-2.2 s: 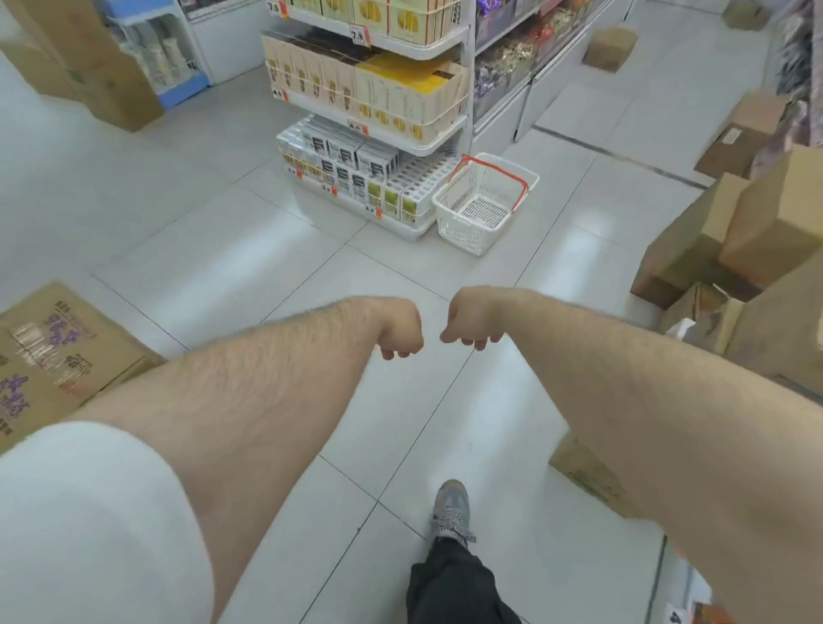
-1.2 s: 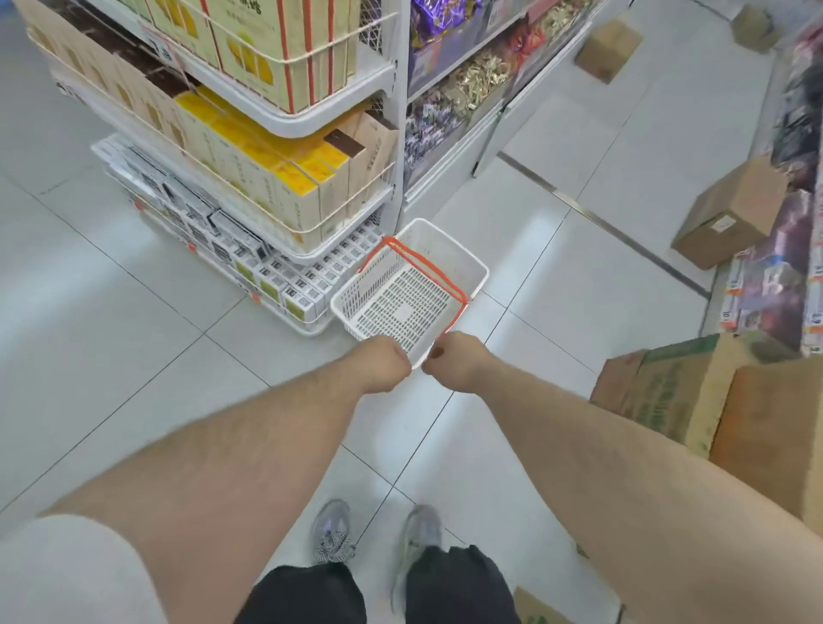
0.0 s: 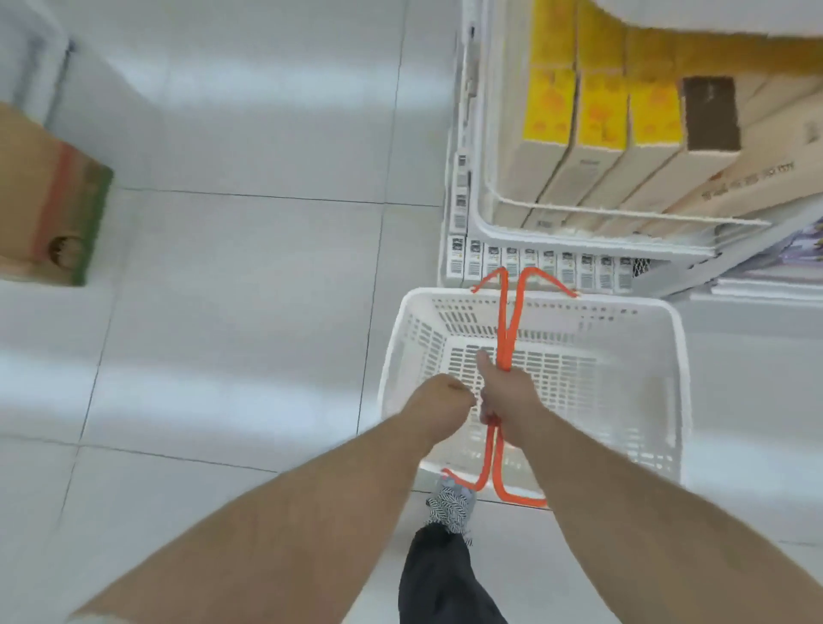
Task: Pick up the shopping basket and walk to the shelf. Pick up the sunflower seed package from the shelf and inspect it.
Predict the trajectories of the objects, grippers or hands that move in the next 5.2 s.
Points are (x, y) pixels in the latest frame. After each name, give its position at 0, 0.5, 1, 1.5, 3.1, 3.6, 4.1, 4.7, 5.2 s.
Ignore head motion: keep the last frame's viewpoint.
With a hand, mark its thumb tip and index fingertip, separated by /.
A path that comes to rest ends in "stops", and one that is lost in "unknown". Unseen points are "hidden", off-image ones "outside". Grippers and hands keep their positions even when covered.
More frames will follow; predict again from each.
white shopping basket with orange handles: (538, 392) (169, 411) outside outside outside outside outside outside outside
left hand: (463, 403)/(471, 408) outside outside outside outside outside outside outside outside
right hand: (476, 356)/(481, 382) (52, 437)/(44, 467) outside outside outside outside outside outside outside

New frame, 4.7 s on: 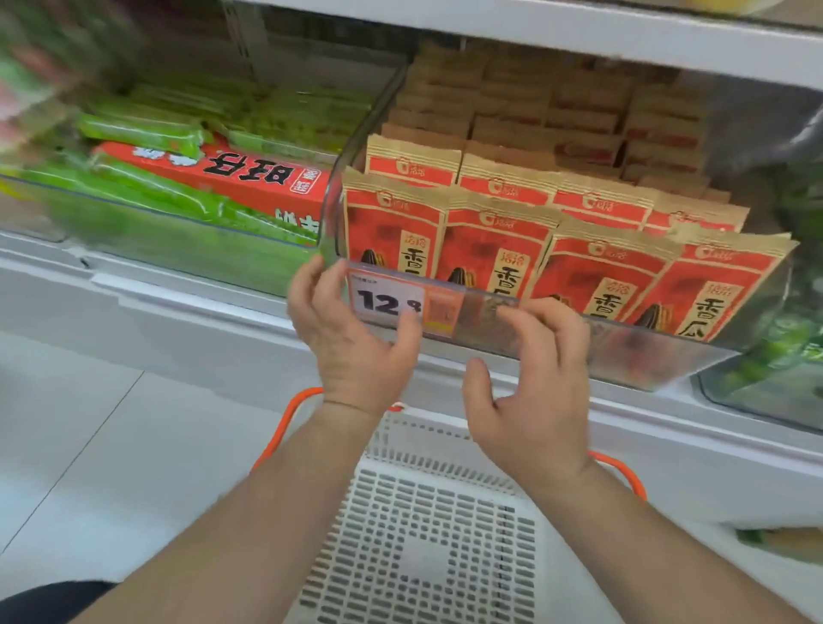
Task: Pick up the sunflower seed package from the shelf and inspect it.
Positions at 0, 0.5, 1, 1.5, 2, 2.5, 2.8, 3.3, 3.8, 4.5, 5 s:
clear bin of sunflower seed packages: (547, 244) (541, 236) (540, 284) (525, 345) (542, 361) (549, 372) stops
red and tan sunflower seed package: hidden hidden hidden hidden hidden hidden hidden (385, 122) (373, 158) outside (199, 500)
left hand: (405, 307)/(347, 261) (448, 304)/(433, 279) (445, 347)/(428, 327) (428, 412)/(407, 392) (405, 409)/(339, 295) (293, 188)/(287, 187) (317, 138)/(336, 146) (317, 140)/(317, 131) (317, 147)/(315, 135) unknown
right hand: (475, 353)/(503, 306) (552, 313)/(576, 311) (568, 360)/(584, 360) (559, 439)/(583, 442) (571, 467)/(590, 423) (485, 190)/(507, 158) (397, 137)/(421, 114) (356, 145)/(407, 192) (315, 128)/(411, 195) outside (160, 239)/(261, 367)

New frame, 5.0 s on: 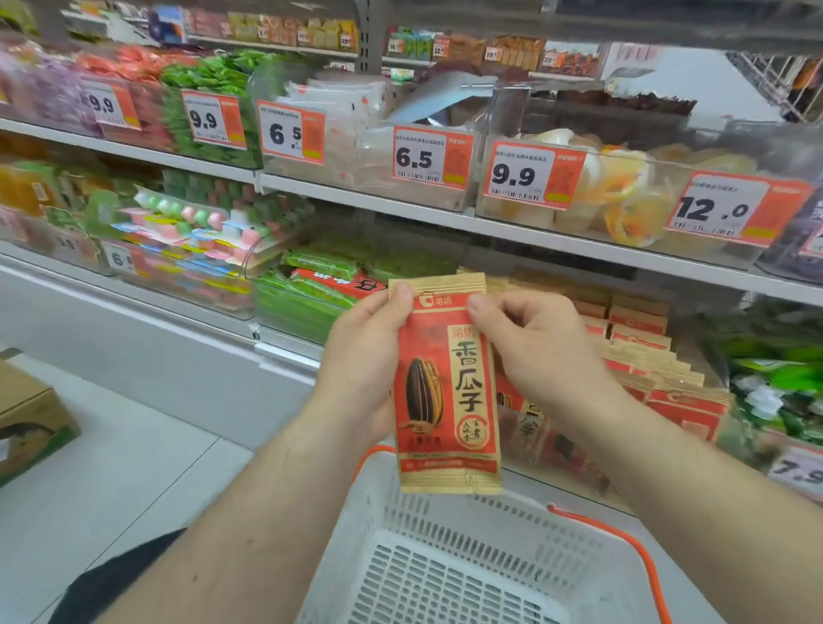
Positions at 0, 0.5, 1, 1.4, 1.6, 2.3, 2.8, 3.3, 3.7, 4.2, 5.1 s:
red and tan sunflower seed package: (445, 383) (488, 466) (469, 463) (466, 463) (464, 458) (465, 445) (494, 501) (490, 492) (482, 481) (474, 459) (482, 443)
left hand: (412, 286)/(442, 293) (469, 389)/(481, 394) (454, 385)/(462, 391) (446, 383)/(461, 392) (442, 382)/(456, 389) (473, 382)/(440, 402) (529, 467)/(496, 460) (496, 436)/(480, 441) (486, 426)/(488, 416) (469, 406)/(481, 403) (471, 392)/(481, 383)
right hand: (466, 295)/(470, 340) (510, 375)/(508, 430) (494, 437)/(495, 487) (492, 465)/(486, 500) (490, 472)/(476, 482) (460, 515)/(464, 466) (520, 423)/(522, 462) (504, 457)/(490, 441) (496, 480)/(472, 413) (484, 541)/(461, 398) (457, 532)/(490, 413)

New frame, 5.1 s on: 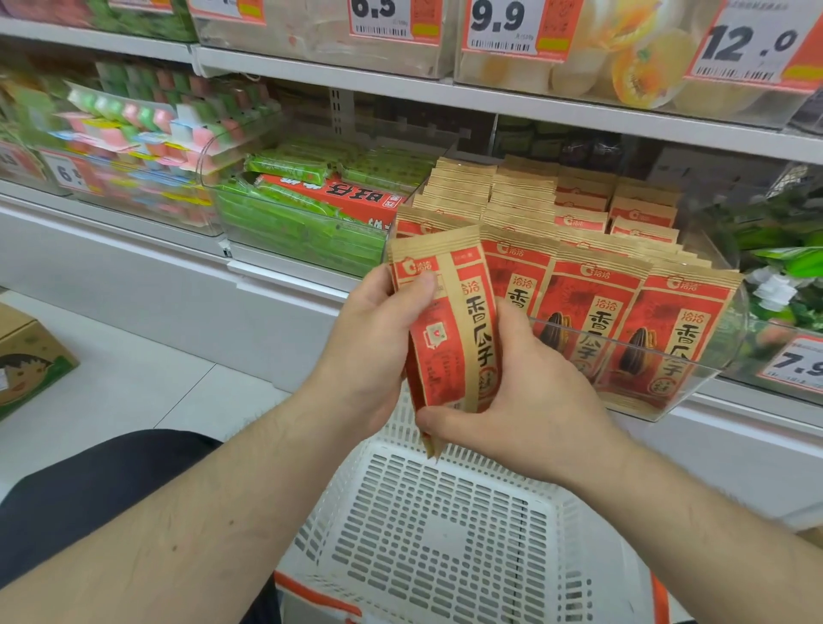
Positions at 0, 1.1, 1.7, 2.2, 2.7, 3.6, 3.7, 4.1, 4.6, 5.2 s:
red and tan sunflower seed package: (447, 332) (446, 364) (434, 353) (439, 322) (451, 358) (444, 358) (442, 353) (443, 349) (449, 361) (467, 359)
left hand: (435, 277)/(448, 267) (433, 282)/(434, 292) (410, 271)/(417, 284) (409, 262)/(429, 256) (464, 300)/(476, 270) (445, 277)/(491, 323) (435, 270)/(478, 314) (429, 268)/(478, 293) (464, 314)/(461, 277) (484, 426)/(481, 328)
right hand: (414, 419)/(459, 301) (476, 328)/(470, 371) (461, 372)/(448, 378) (452, 395)/(446, 333) (466, 340)/(462, 354) (444, 402)/(435, 323) (445, 408)/(422, 304) (454, 433)/(413, 294) (441, 430)/(429, 312) (483, 357)/(482, 377)

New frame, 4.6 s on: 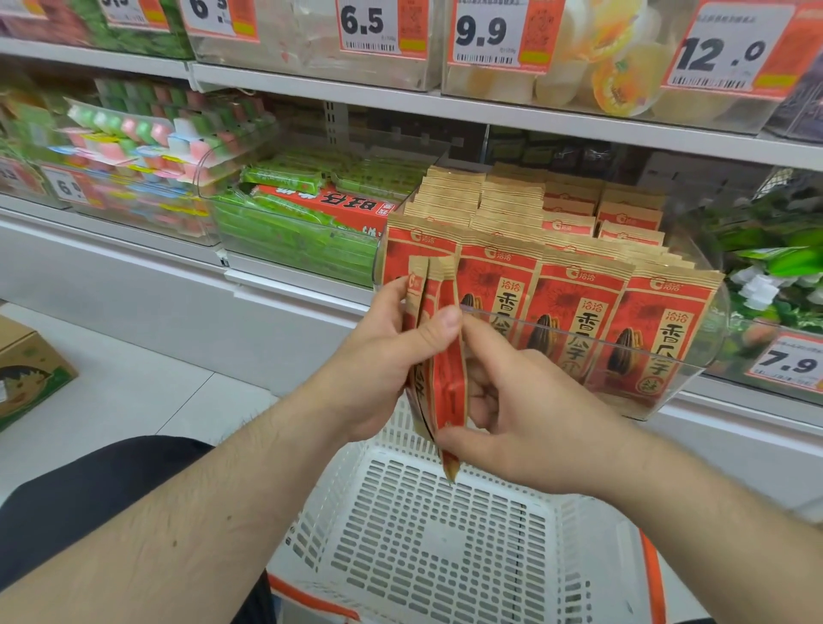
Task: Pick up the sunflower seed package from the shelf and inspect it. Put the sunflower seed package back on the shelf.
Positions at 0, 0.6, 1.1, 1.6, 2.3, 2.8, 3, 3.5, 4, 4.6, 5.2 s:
red and tan sunflower seed package: (438, 363) (454, 360) (470, 385) (440, 360) (427, 274) (421, 266) (420, 263) (456, 281) (504, 248) (529, 164) (520, 143)
left hand: (451, 316)/(450, 281) (473, 425)/(469, 330) (479, 442)/(485, 347) (449, 387)/(440, 279) (395, 255)/(447, 252) (377, 251)/(440, 253) (376, 249)/(438, 249) (425, 293)/(442, 274) (434, 227)/(426, 202) (445, 157)/(444, 167) (439, 189)/(452, 188)
right hand: (431, 429)/(418, 316) (469, 357)/(470, 377) (468, 317)/(464, 377) (446, 408)/(463, 379) (443, 402)/(475, 325) (466, 365)/(458, 316) (470, 363)/(456, 314) (458, 335)/(506, 250) (532, 240)/(518, 241) (555, 146)/(537, 143) (513, 126)/(522, 157)

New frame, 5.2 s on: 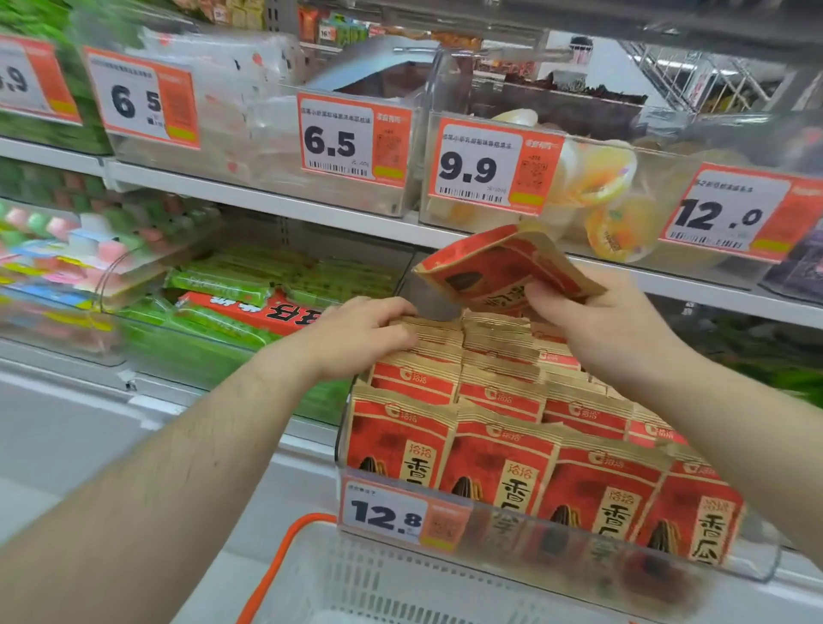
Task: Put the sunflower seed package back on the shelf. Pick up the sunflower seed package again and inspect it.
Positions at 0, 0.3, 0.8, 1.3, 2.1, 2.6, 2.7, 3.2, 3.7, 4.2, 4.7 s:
red and tan sunflower seed package: (504, 273) (455, 285) (447, 287) (435, 305) (433, 300) (435, 287) stops
red and tan sunflower seed package: hidden hidden hidden hidden hidden (419, 317) (421, 316) (382, 242) (341, 609) outside outside
left hand: (421, 331)/(430, 319) (411, 337)/(418, 331) (413, 340)/(422, 339) (413, 342)/(415, 346) (415, 344)/(417, 345) (411, 334)/(410, 353) (411, 331)/(411, 352) (365, 218)/(375, 204) (304, 498)/(338, 511) outside outside
right hand: (514, 276)/(524, 309) (468, 284)/(462, 302) (461, 282)/(475, 311) (452, 292)/(450, 295) (413, 266)/(421, 289) (430, 319)/(442, 332) (428, 315)/(434, 330) (419, 179)/(427, 213) (378, 469)/(394, 502) (460, 608)/outside outside

